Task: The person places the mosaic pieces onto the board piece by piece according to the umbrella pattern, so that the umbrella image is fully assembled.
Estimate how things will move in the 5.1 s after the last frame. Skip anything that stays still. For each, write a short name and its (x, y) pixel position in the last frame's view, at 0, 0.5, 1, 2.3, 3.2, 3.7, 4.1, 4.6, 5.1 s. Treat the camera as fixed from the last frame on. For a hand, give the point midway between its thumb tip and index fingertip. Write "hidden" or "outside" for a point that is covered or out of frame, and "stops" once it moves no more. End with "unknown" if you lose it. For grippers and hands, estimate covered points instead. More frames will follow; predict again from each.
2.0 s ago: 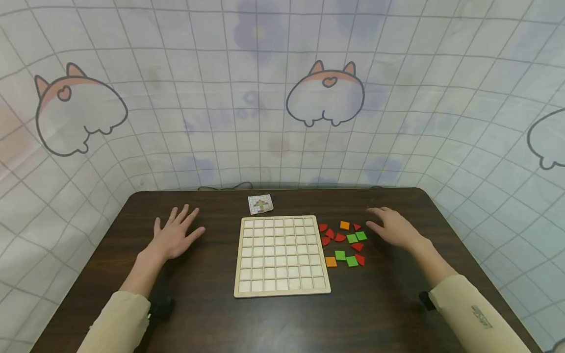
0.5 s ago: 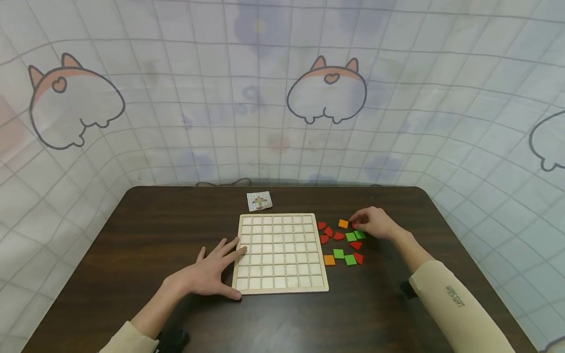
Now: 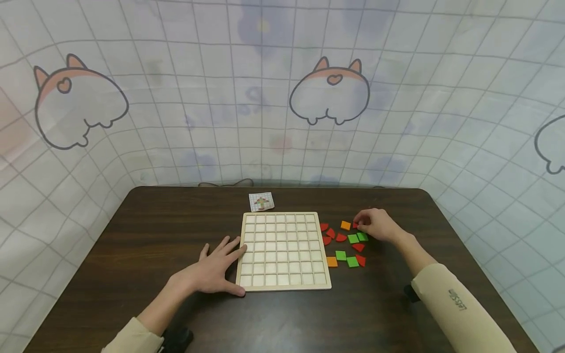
red triangle tile: (356, 226) (356, 225) (353, 214) (295, 222) (282, 221) (281, 224) stops
right hand: (352, 223) (352, 223) (348, 214) (294, 222) (281, 222) (280, 222) (283, 224) (302, 225) (318, 225)

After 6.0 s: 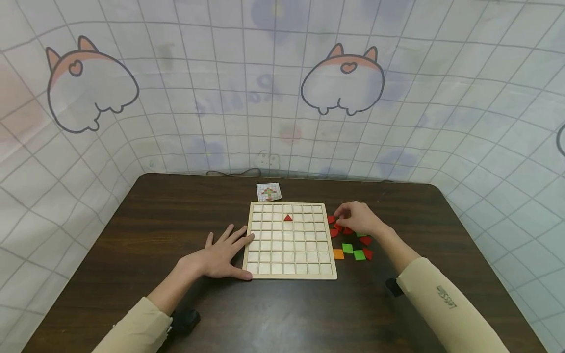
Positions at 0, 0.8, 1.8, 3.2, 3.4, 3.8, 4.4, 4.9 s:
red quarter-circle tile: (348, 231) (348, 231) (350, 230) (345, 225) (341, 222) (328, 218) (311, 220) (297, 221)
right hand: (334, 218) (343, 225) (348, 226) (343, 224) (338, 222) (327, 218) (311, 219) (297, 221)

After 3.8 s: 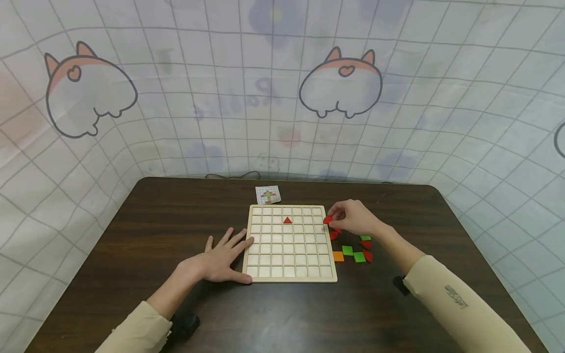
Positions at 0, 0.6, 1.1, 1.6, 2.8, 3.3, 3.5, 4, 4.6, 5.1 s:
red quarter-circle tile: (328, 221) (310, 223) (296, 224) (285, 225) (277, 229) stops
right hand: (326, 220) (310, 222) (297, 223) (285, 225) (279, 227) (297, 223) (309, 217) (328, 216) (332, 218) (337, 215)

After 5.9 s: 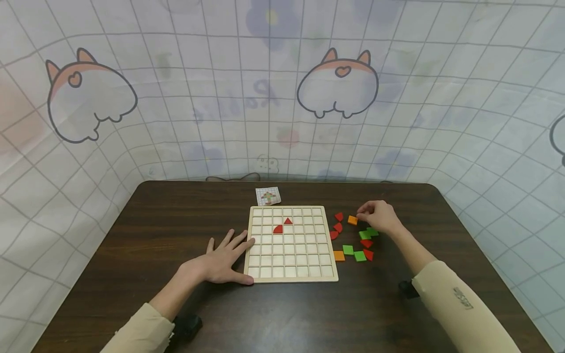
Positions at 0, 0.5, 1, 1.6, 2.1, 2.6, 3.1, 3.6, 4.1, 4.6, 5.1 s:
green square tile: (373, 231) (373, 231) (374, 233) (375, 232) (373, 228) (366, 225) (351, 220) (333, 223) (320, 223) (308, 223) (298, 224)
right hand: (354, 213) (358, 219) (365, 224) (371, 232) (369, 227) (362, 225) (349, 221) (332, 222) (319, 223) (307, 223) (298, 224)

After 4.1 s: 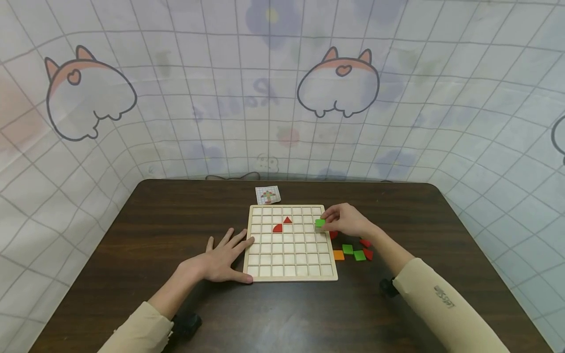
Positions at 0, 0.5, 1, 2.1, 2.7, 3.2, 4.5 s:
green square tile: (320, 223) (307, 223) (297, 224) (288, 227) stops
right hand: (319, 222) (307, 222) (298, 224) (287, 227) (298, 225) (322, 215) (338, 212)

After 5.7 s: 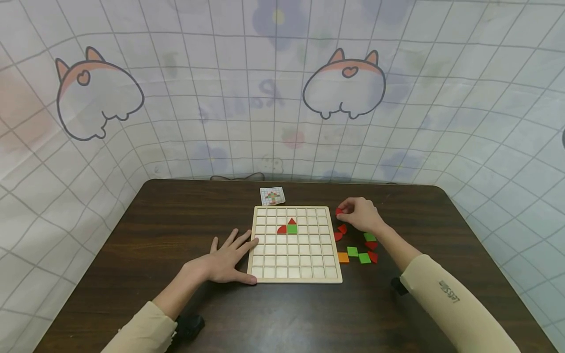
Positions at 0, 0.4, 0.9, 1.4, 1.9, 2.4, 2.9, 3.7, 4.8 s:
red quarter-circle tile: (340, 211) (331, 213) (317, 221) (307, 226) (304, 228) stops
right hand: (335, 212) (326, 214) (313, 220) (304, 226) (301, 227) (300, 227) (309, 225) (334, 222) (339, 235)

